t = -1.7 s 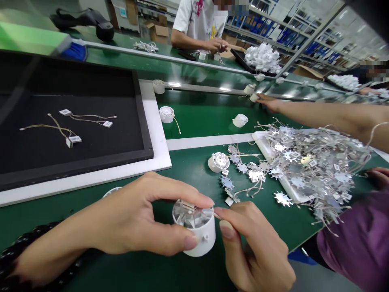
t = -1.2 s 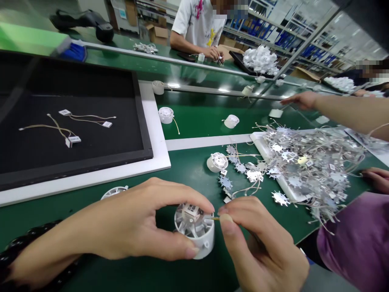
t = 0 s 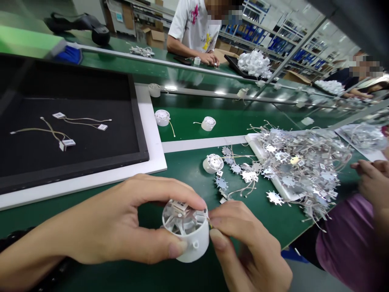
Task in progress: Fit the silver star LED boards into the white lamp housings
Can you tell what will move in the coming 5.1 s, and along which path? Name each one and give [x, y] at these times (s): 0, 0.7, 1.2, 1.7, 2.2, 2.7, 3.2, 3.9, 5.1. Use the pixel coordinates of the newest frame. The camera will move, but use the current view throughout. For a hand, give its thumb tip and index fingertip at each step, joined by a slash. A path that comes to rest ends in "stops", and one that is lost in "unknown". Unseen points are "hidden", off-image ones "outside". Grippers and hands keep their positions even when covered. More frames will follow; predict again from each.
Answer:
white lamp housing with LED board: [186, 230] [181, 220] [182, 223] [186, 230] [181, 226] [179, 226] [185, 239] [178, 219] [169, 221]
left hand: [180, 255]/[206, 215] [177, 238]/[200, 210] [178, 251]/[203, 222] [182, 259]/[207, 229] [178, 250]/[205, 220] [175, 259]/[204, 223] [165, 273]/[194, 200] [170, 255]/[185, 185] [168, 244]/[178, 184]
right hand: [215, 228]/[208, 229] [213, 214]/[210, 222] [213, 220]/[211, 232] [225, 208]/[228, 233] [219, 227]/[214, 249] [216, 235]/[214, 216] [196, 240]/[200, 216] [205, 219]/[199, 220] [214, 216]/[203, 219]

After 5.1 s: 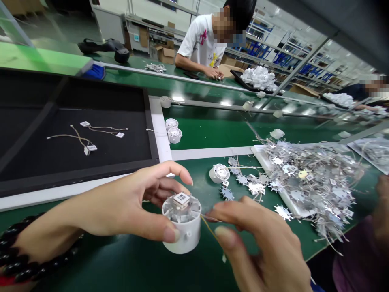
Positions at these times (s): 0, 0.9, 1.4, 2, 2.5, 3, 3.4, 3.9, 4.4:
white lamp housing with LED board: [182, 222] [185, 215] [185, 224] [189, 216] [196, 225] [189, 236] stops
white round lamp housing: [219, 174] [219, 174] [219, 174] [219, 174] [219, 174] [202, 180] [191, 191] [189, 193] [187, 195]
left hand: [183, 240]/[189, 189] [189, 239]/[196, 204] [180, 248]/[194, 191] [187, 228]/[207, 212] [187, 237]/[215, 213] [177, 224]/[197, 190] [189, 212]/[191, 188] [185, 209]/[190, 192] [179, 206]/[191, 199]
right hand: [223, 219]/[212, 222] [197, 220]/[213, 234] [219, 226]/[211, 230] [214, 216]/[207, 224] [234, 183]/[230, 178] [198, 187]/[200, 172] [201, 189]/[192, 190] [204, 187]/[196, 186] [237, 184]/[235, 189]

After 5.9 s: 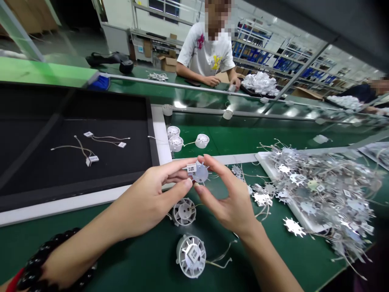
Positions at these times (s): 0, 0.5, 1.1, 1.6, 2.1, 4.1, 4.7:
silver star LED board: [199, 173] [205, 193] [215, 245] [222, 246] [238, 237] [175, 198] [193, 191]
left hand: [196, 178]/[200, 161] [202, 200]/[203, 183] [200, 199]/[196, 188] [203, 205]/[197, 208] [204, 211]/[199, 214] [202, 188]/[186, 188] [201, 183]/[199, 184]
right hand: [199, 185]/[200, 154] [207, 204]/[216, 163] [208, 186]/[201, 180] [229, 250]/[224, 231] [228, 235]/[240, 240] unknown

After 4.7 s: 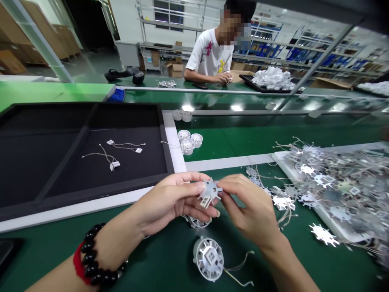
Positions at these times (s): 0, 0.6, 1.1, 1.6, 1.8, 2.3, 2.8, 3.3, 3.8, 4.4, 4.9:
silver star LED board: [210, 192] [206, 187] [203, 193] [202, 193] [202, 193] [206, 197] [209, 192] [204, 192] [209, 190] [211, 191] [212, 192]
left hand: [216, 185]/[214, 186] [213, 185]/[210, 176] [209, 185]/[211, 184] [208, 184]/[210, 186] [207, 180]/[210, 183] [213, 187]/[214, 188] [215, 192]/[209, 183] [215, 189]/[205, 180] [212, 188]/[208, 177] [212, 196]/[210, 192] [216, 196]/[213, 184]
right hand: [221, 188]/[213, 191] [218, 186]/[211, 188] [211, 195]/[205, 191] [210, 198]/[205, 198] [208, 203]/[204, 198] [207, 203]/[208, 206] [210, 195]/[209, 205] [204, 205]/[204, 189] [207, 199]/[209, 185] [208, 203]/[212, 186] [217, 205]/[214, 175]

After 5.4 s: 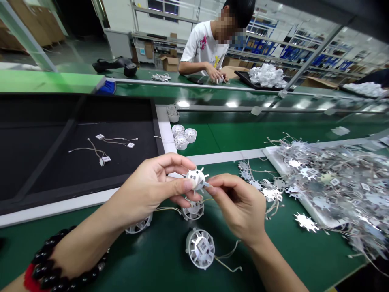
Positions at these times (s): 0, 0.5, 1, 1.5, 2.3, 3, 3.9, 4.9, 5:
silver star LED board: [196, 180] [201, 188] [201, 190] [200, 184] [203, 194] [205, 189] [200, 186] [197, 205] [196, 204]
left hand: [202, 180]/[195, 169] [208, 191]/[201, 176] [208, 193]/[200, 178] [211, 189]/[199, 175] [214, 199]/[204, 186] [215, 196]/[206, 165] [200, 194]/[201, 172] [194, 218]/[188, 203] [191, 220]/[188, 204]
right hand: [208, 186]/[204, 189] [204, 180]/[202, 201] [203, 188]/[209, 200] [210, 189]/[201, 193] [207, 195]/[207, 205] [215, 188]/[208, 195] [201, 184]/[207, 194] [199, 193]/[206, 203] [199, 194]/[206, 204]

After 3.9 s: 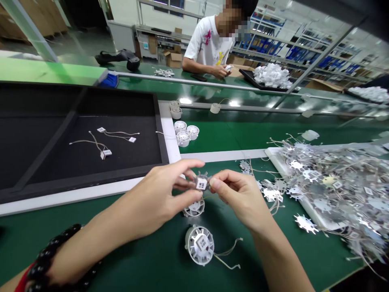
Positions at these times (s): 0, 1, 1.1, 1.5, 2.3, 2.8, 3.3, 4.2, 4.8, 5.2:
white round lamp housing: [194, 207] [195, 206] [196, 206] [193, 199] [192, 198] [192, 198] [192, 199] [193, 200] [193, 198] [196, 198]
silver star LED board: [203, 182] [198, 202] [197, 201] [195, 198] [193, 197] [193, 196] [194, 197] [193, 200] [193, 198] [196, 197]
left hand: [203, 191]/[204, 169] [194, 214]/[188, 200] [191, 216]/[188, 201] [187, 207]/[192, 193] [188, 205]/[192, 192] [187, 202]/[191, 194] [190, 205]/[192, 194] [192, 209]/[201, 195] [193, 204]/[199, 197] [192, 195]/[194, 179]
right hand: [204, 181]/[209, 191] [200, 190]/[207, 200] [201, 192]/[207, 201] [200, 191]/[206, 202] [198, 189]/[204, 199] [198, 190]/[203, 200] [199, 191]/[206, 201] [203, 195]/[204, 206] [204, 196]/[208, 207] [209, 186]/[204, 189]

